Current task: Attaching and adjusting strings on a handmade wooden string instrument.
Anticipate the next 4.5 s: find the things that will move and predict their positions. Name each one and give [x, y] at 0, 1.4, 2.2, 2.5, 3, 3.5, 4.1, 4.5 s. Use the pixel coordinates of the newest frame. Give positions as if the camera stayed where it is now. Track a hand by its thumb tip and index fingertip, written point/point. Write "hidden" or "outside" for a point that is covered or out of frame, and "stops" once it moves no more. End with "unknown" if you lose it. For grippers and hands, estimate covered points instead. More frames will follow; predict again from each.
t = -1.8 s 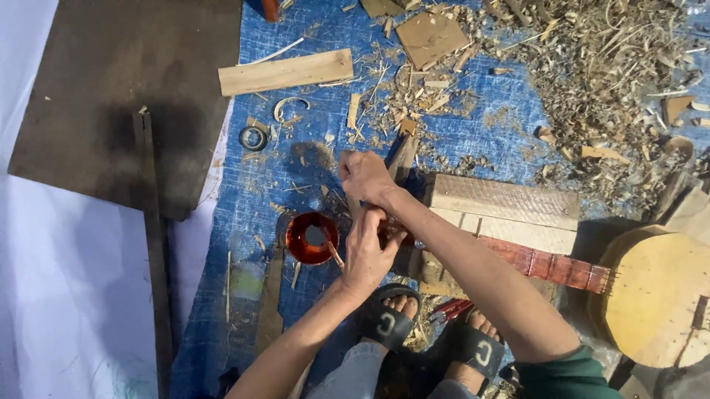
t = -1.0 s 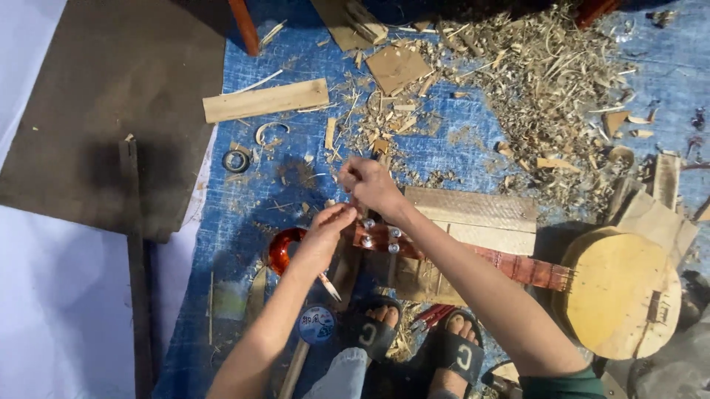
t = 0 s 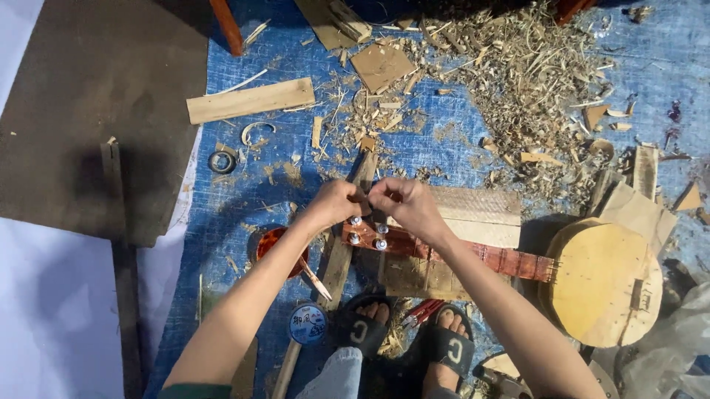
left hand: [367, 213]/[363, 208] [364, 217]/[366, 213] [360, 217]/[374, 210] [357, 217]/[369, 214] [356, 212]/[360, 211] [299, 190]/[298, 192] [295, 191]/[294, 193] [269, 202]/[291, 185]
right hand: [371, 202]/[368, 200] [370, 227]/[370, 223] [376, 219]/[376, 216] [374, 219]/[375, 218] [373, 230]/[372, 216] [384, 265]/[387, 206] [394, 261]/[395, 205] [429, 286]/[442, 245]

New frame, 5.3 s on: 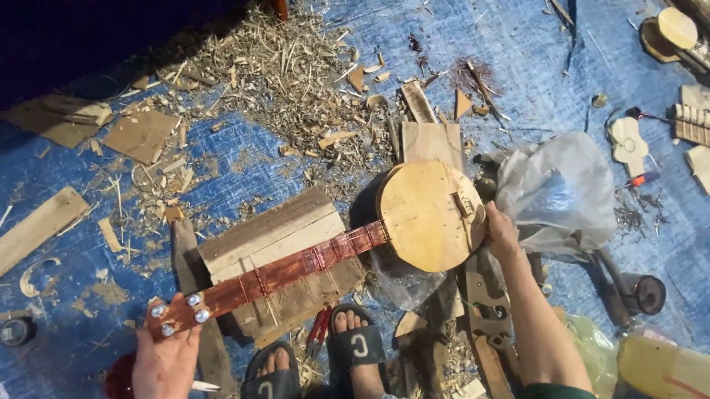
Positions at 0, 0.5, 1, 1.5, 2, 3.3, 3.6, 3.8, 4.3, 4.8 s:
wooden string instrument with round body and red neck: [383, 232] [374, 249] [333, 270] [330, 243] [314, 244] [329, 262] stops
round blue spool of fishing line: outside outside outside outside outside [228, 390] outside outside outside outside
right hand: [491, 203]/[479, 211] [502, 217]/[493, 217] [500, 232]/[489, 229] [460, 213]/[457, 214] [454, 207]/[456, 214] unknown

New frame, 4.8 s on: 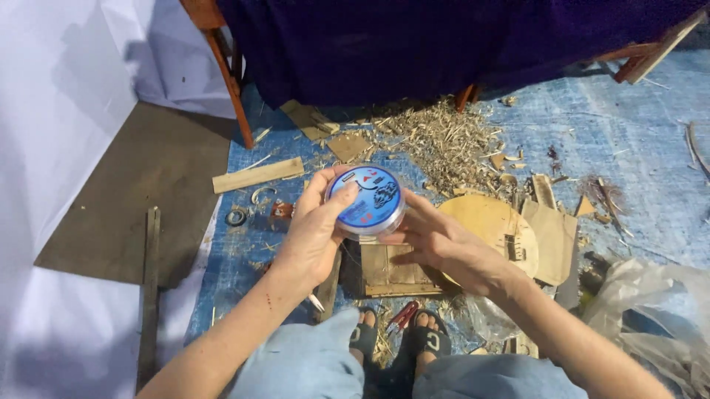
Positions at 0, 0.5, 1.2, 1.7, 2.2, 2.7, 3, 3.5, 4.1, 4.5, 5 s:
round blue spool of fishing line: [365, 201] [395, 188] [386, 184] [295, 154] [245, 125] [260, 154] [264, 197] [229, 307] [330, 266] [323, 258] [327, 266]
length of clear nylon line: hidden hidden hidden [424, 196] [427, 185] [455, 203] [428, 245] hidden hidden hidden [476, 272]
left hand: [355, 184]/[348, 169] [379, 186]/[368, 170] [382, 196]/[359, 173] [299, 177]/[286, 156] [252, 149]/[241, 124] [260, 174]/[255, 145] [260, 211]/[261, 188] [230, 315]/[233, 311] [329, 263]/[329, 260] [329, 267]/[310, 256] [474, 271]/[473, 274]
right hand: [434, 239]/[389, 195] [439, 208]/[418, 209] [438, 244]/[438, 256] [526, 240]/[523, 247] [586, 236]/[585, 241] [642, 245]/[636, 247] [573, 290]/[573, 301] [502, 321]/[498, 323] [614, 320]/[610, 326] [591, 301]/[588, 306] [482, 282]/[484, 278]

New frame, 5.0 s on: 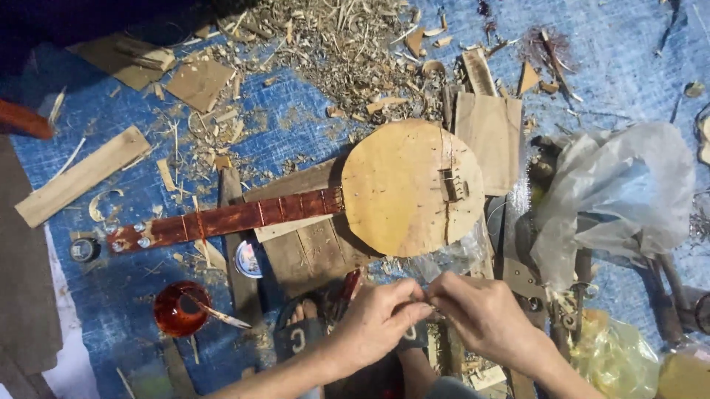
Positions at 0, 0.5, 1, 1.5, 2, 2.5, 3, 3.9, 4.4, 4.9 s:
length of clear nylon line: [427, 299] [412, 284] [412, 266] [460, 264] [425, 283] [417, 260] [370, 262] outside [381, 373] [388, 362]
left hand: [425, 308]/[423, 310] [388, 287]/[394, 285] [354, 266]/[359, 267] [372, 276]/[362, 228] [381, 277]/[386, 291] [328, 235]/[342, 247] [185, 213]/[202, 228] outside [172, 374]/[201, 395] [167, 345]/[198, 365]
right hand: [438, 306]/[439, 301] [436, 292]/[437, 295] [469, 272]/[471, 282] [460, 273]/[458, 278] [466, 293]/[470, 304] [499, 283]/[499, 290] [533, 301]/[538, 312] outside [530, 376]/[529, 381] [565, 380]/[559, 377]

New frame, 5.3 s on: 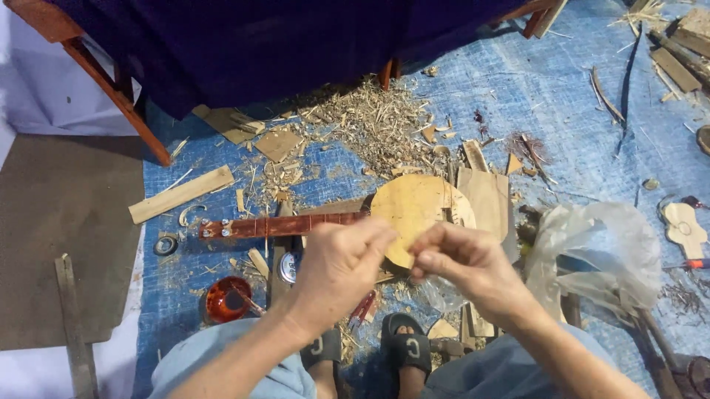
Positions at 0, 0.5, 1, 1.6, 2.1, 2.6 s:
length of clear nylon line: [406, 250] [395, 220] [402, 245] [396, 226] [439, 262] [435, 266]
left hand: [388, 235]/[388, 260] [296, 192]/[307, 200] [388, 236]/[388, 262] [320, 193]/[333, 213] [429, 271]/[436, 212] [413, 262]/[414, 275]
right hand: [423, 263]/[409, 236] [495, 241]/[490, 241] [420, 255]/[408, 221] [466, 250]/[465, 258] [444, 262]/[444, 264] [460, 270]/[453, 260]

